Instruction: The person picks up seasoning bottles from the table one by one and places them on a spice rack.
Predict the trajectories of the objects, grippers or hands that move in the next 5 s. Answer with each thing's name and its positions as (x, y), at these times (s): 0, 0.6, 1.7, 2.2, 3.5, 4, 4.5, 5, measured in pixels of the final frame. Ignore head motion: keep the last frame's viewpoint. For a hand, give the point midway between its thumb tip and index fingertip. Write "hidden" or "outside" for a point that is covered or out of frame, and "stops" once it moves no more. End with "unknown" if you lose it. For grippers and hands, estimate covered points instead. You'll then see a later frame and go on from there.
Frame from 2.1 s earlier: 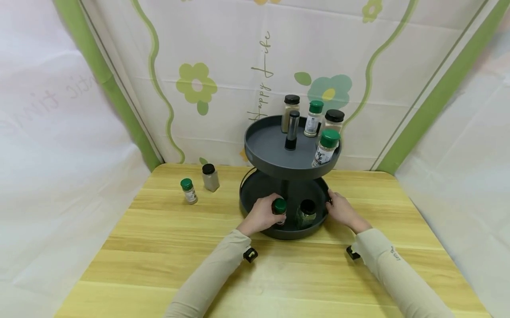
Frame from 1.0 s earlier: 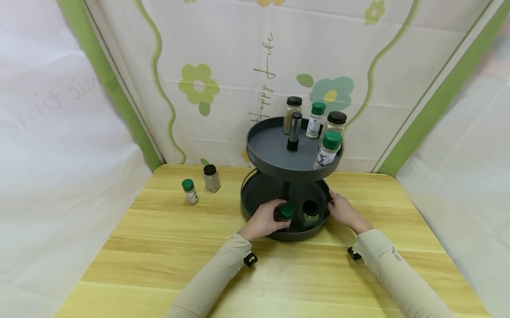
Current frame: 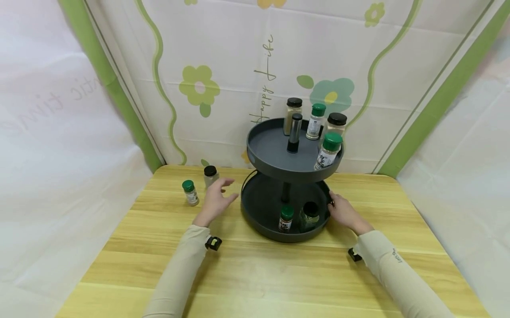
green-capped bottle of pale spice: (190, 193) (190, 193) (190, 193) (190, 193) (194, 196) (204, 197) (218, 195) (233, 191)
left hand: (235, 188) (200, 179) (187, 185) (188, 189) (193, 194) (205, 196) (220, 193) (236, 189)

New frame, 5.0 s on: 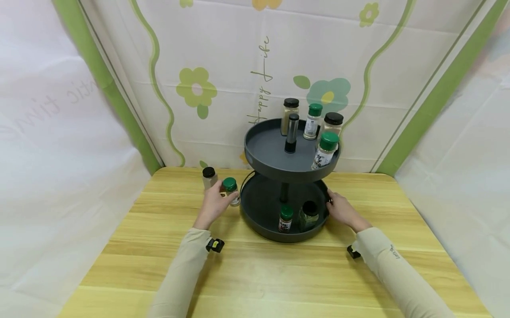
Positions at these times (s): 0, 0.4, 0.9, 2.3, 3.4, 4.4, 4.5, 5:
green-capped bottle of pale spice: (232, 192) (240, 192) (251, 196) (262, 210) stops
left hand: (234, 190) (244, 191) (254, 196) (266, 208) (266, 209) (250, 203) (244, 199) (218, 189)

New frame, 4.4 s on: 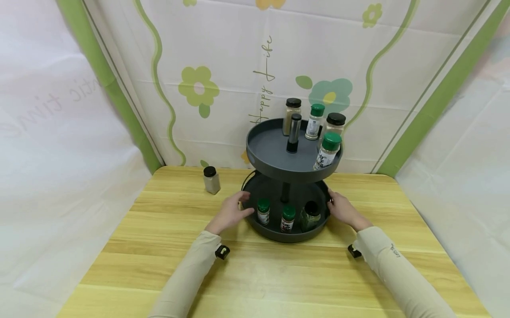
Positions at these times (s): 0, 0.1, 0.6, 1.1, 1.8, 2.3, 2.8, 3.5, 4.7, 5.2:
black-capped jar of gray-brown powder: (212, 180) (212, 180) (212, 180) (212, 180) (212, 179) (211, 180) (211, 179) (212, 180) (221, 180) (231, 179)
left hand: (251, 203) (245, 199) (220, 188) (209, 183) (211, 177) (207, 175) (210, 176) (211, 177) (222, 178) (232, 176)

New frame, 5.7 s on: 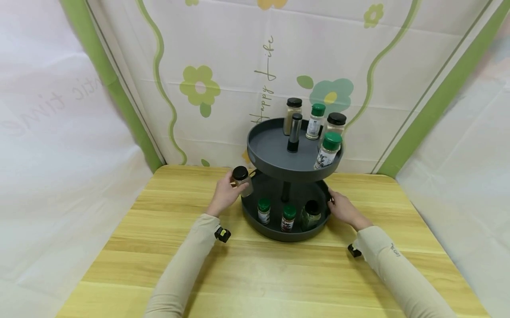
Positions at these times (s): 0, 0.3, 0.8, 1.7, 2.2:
black-capped jar of gray-brown powder: (242, 181) (247, 184) (249, 189) (250, 193) (250, 195)
left hand: (244, 180) (250, 183) (252, 189) (252, 192) (253, 195)

